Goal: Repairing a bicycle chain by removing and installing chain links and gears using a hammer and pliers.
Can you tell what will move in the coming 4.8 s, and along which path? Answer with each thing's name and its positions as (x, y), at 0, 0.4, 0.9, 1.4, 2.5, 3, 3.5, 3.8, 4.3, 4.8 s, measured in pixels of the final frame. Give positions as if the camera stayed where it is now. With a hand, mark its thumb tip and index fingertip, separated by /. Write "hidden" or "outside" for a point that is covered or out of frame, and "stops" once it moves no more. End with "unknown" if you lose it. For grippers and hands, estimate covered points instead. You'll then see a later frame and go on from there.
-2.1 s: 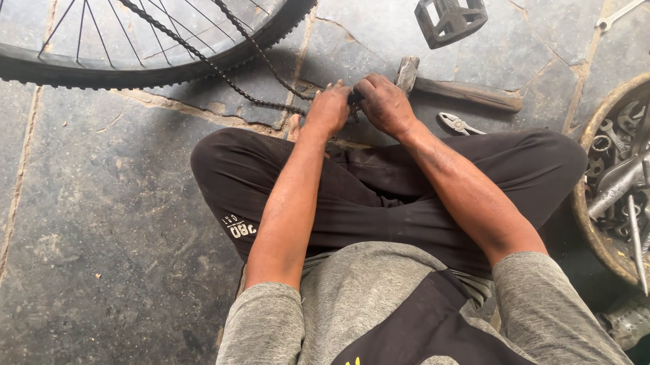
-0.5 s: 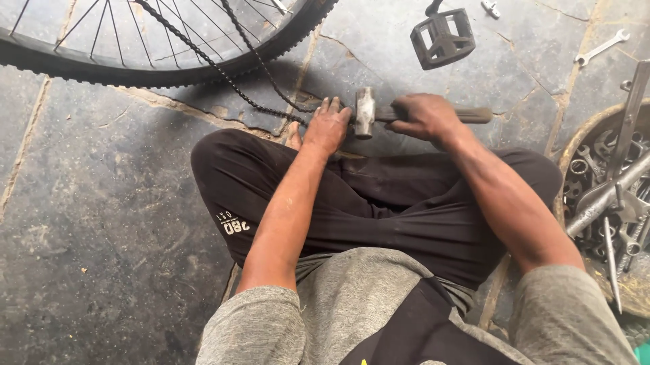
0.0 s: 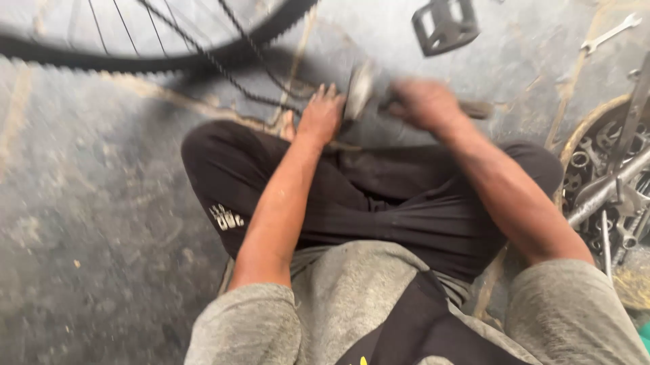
hammer with wooden handle: (398, 99) (429, 89) (442, 119) (447, 109) stops
bicycle chain: (284, 105) (280, 108) (275, 117) (276, 120) (281, 119) (323, 127) (267, 94) (280, 90) (283, 87) (286, 91)
small metal sprocket: hidden (351, 107) (349, 119) (366, 108) stops
left hand: (340, 112)/(341, 102) (338, 111)/(337, 101) (339, 123)/(339, 108) (337, 112)/(338, 98) (349, 100)/(347, 94) (345, 86)/(347, 82) (340, 121)/(337, 111) (349, 114)/(346, 105) (357, 113)/(354, 100) (363, 119)/(347, 111)
right hand: (386, 109)/(392, 94) (405, 96)/(423, 85) (393, 111)/(395, 99) (355, 116)/(358, 107) (357, 118)/(357, 106) (379, 89)/(372, 90) (362, 111)/(363, 105) (376, 111)/(372, 105) (366, 112)/(372, 103) (364, 117)/(376, 110)

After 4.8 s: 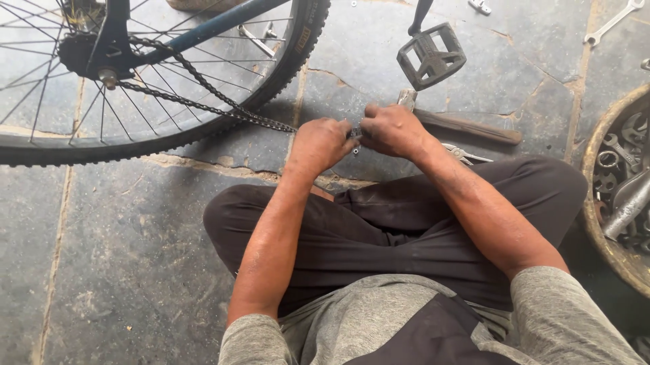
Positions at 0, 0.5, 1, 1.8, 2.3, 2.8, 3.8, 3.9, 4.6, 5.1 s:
bicycle chain: (279, 127) (283, 142) (269, 116) (257, 131) (282, 129) (285, 141) (287, 133) (288, 136) (292, 137) (283, 144)
left hand: (358, 142)/(342, 136) (350, 164)/(340, 157) (355, 147)/(342, 138) (335, 166)/(327, 164) (348, 115)/(345, 106) (335, 97)/(337, 94) (350, 112)/(345, 98) (346, 107)/(339, 90) (338, 136)/(339, 134) (321, 131)/(324, 128)
right hand: (359, 139)/(371, 131) (370, 158)/(371, 154) (363, 147)/(371, 138) (348, 185)/(354, 176) (361, 140)/(357, 141) (357, 123)/(357, 124) (362, 102)/(363, 97) (371, 94)/(374, 90) (371, 140)/(371, 135) (362, 141)/(364, 134)

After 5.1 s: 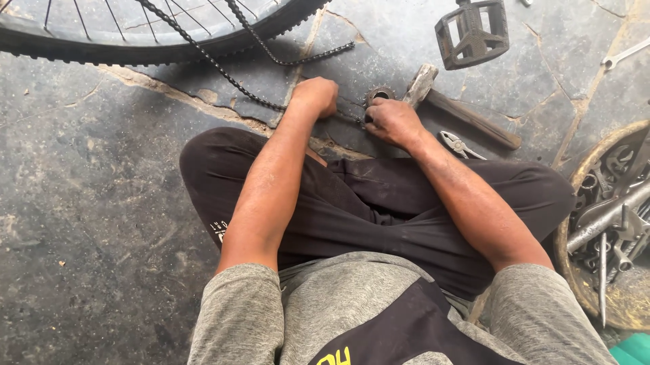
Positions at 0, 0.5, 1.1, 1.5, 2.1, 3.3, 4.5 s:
hammer with wooden handle: (457, 109) (457, 109) (450, 102) (427, 84) (393, 106) (399, 124) (415, 78)
bicycle chain: (279, 107) (279, 109) (276, 105) (290, 109) (294, 109) (289, 110) (291, 114)
right hand: (368, 126)/(371, 120) (367, 125)/(368, 116) (432, 116)/(453, 89) (406, 100)/(414, 86) (370, 124)/(369, 99) (373, 137)/(379, 116) (379, 126)/(380, 103)

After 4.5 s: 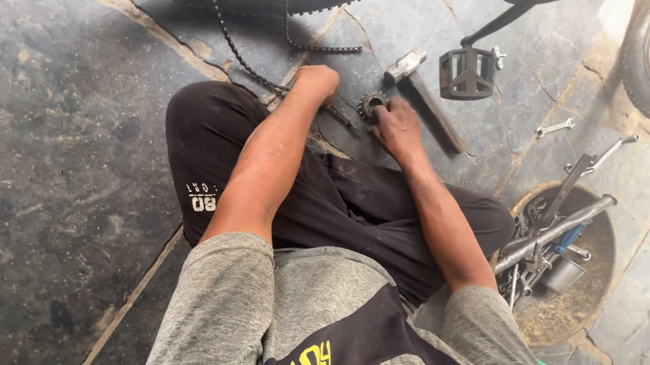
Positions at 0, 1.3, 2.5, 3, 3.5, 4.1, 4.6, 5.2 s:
hammer with wooden handle: (425, 96) (425, 96) (425, 96) (406, 94) (458, 94) (433, 120) (428, 143) (429, 149)
bicycle chain: (279, 88) (282, 88) (281, 81) (272, 79) (272, 75) (271, 70) (273, 91) (286, 91)
small metal sprocket: (374, 106) (367, 116) (349, 115) (344, 112) (344, 112) (341, 91) (360, 89) (370, 100)
left hand: (321, 95)/(324, 91) (323, 94)/(326, 92) (333, 113)/(333, 111) (329, 111)/(325, 109) (329, 111)/(327, 110) (339, 96)/(327, 96) (338, 123)/(338, 113) (367, 105)/(360, 93)
right hand: (370, 129)/(378, 109) (367, 118)/(370, 109) (362, 115)/(365, 92) (388, 99)/(405, 91) (423, 112)/(422, 104) (403, 120)/(406, 123) (396, 166)/(404, 156) (391, 161)/(396, 151)

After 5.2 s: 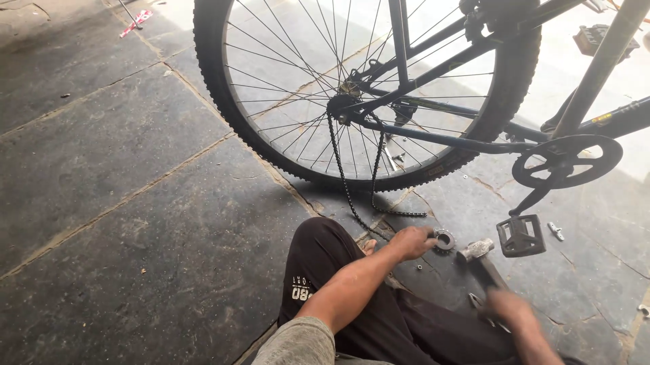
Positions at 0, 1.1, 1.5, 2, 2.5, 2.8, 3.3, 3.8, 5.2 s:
metal pliers: (484, 309) (449, 271) (436, 251) (433, 252) (435, 247) (441, 250) (442, 251) (439, 251) (444, 245)
left hand: (435, 242)/(431, 234) (438, 235)/(435, 228) (424, 232)/(423, 225) (419, 233)/(420, 216) (420, 237)/(416, 226) (427, 235)/(427, 228) (431, 235)/(428, 233) (427, 229)/(430, 230) (424, 219)/(427, 219)
right hand: (484, 309)/(490, 301) (447, 272)/(441, 266) (434, 282)/(435, 265) (436, 283)/(447, 260) (430, 272)/(437, 268) (431, 276)/(431, 270) (440, 281)/(427, 268) (431, 274)/(429, 260) (429, 272)/(444, 248)

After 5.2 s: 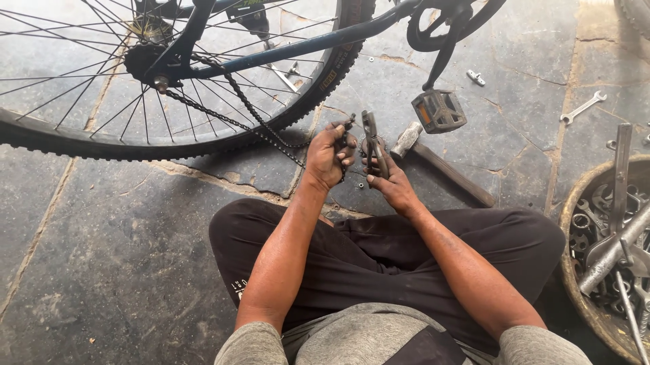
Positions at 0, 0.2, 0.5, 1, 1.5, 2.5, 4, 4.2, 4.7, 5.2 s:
bicycle chain: (299, 162) (298, 166) (295, 167) (296, 166) (293, 169) (297, 162) (290, 172) (286, 178) (286, 176) (289, 172)
left hand: (339, 128)/(343, 126) (342, 127)/(344, 125) (347, 125)/(350, 123) (347, 127)/(345, 118) (354, 133)/(353, 126) (357, 139)/(359, 129) (345, 128)/(347, 131) stops
right hand: (368, 178)/(376, 145) (369, 179)/(374, 145) (370, 182)/(371, 148) (371, 183)/(372, 150) (372, 176)/(371, 173) (385, 186)/(365, 172) (368, 176)/(358, 168) (362, 172)/(369, 157) (364, 172)/(363, 163) (367, 181)/(358, 164)

